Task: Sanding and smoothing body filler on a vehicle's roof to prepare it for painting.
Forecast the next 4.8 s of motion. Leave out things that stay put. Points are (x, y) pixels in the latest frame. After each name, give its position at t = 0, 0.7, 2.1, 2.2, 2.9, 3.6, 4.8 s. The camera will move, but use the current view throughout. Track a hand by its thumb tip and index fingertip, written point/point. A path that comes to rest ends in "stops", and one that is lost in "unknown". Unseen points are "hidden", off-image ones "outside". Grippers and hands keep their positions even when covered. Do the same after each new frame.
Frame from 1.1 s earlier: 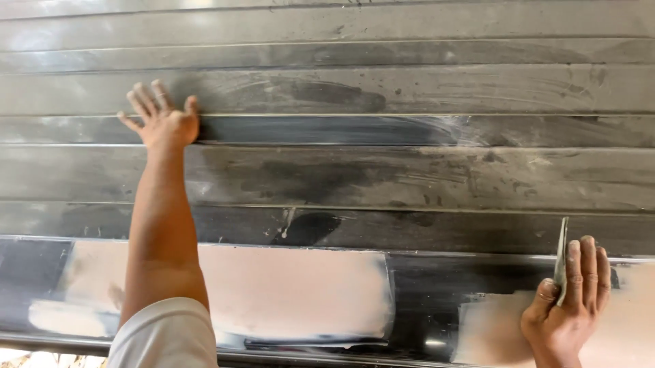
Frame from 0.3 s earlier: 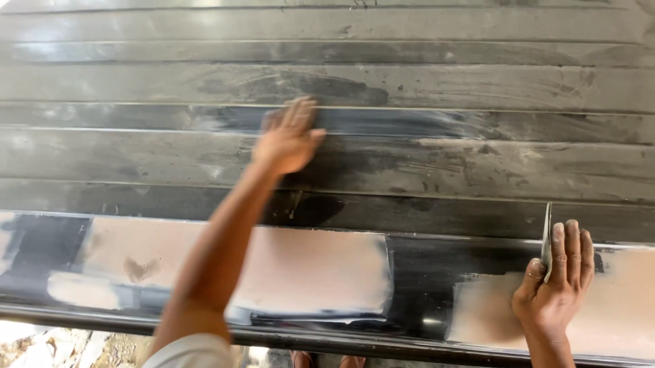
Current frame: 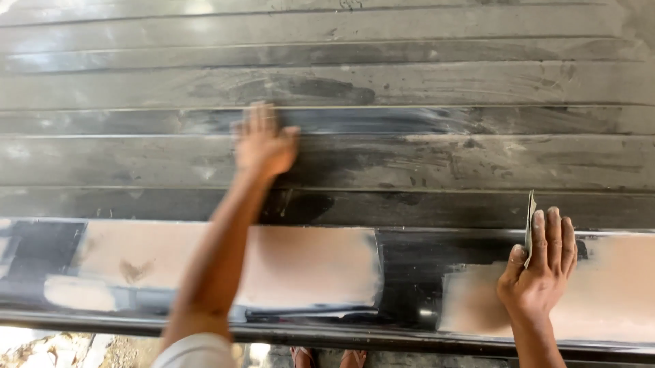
folded gray sandpaper: (529, 228) (344, 112) (341, 111) (248, 115) (230, 135) (217, 133) (260, 119)
left hand: (294, 125)/(267, 101) (113, 190)/(104, 177) (90, 203)/(73, 185) (85, 204)/(72, 188) (80, 204)/(63, 188) (67, 204)/(53, 191) (78, 207)/(65, 189)
right hand: (520, 246)/(539, 215) (357, 124)/(340, 104) (355, 128)/(338, 104) (269, 124)/(250, 104) (242, 159)/(211, 135) (234, 147)/(201, 133) (252, 137)/(253, 113)

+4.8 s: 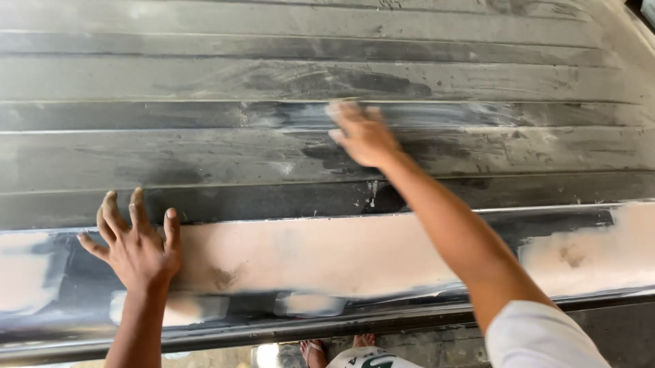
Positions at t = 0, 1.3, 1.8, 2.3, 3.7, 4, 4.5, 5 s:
folded gray sandpaper: (339, 112) (599, 203) (591, 184) (595, 191) (611, 195) (602, 193) (602, 193) (619, 198)
left hand: (170, 210)/(138, 191) (219, 177)/(218, 141) (414, 90)/(393, 67) (408, 100)/(391, 72) (422, 132)/(396, 103) (457, 132)/(417, 101) (387, 123)/(357, 101) (592, 169)/(580, 140)
right hand: (332, 131)/(327, 107) (575, 232)/(590, 230) (590, 198)/(598, 174) (596, 208)/(601, 182) (610, 210)/(615, 183) (598, 207)/(609, 179) (596, 206)/(608, 181) (622, 212)/(634, 188)

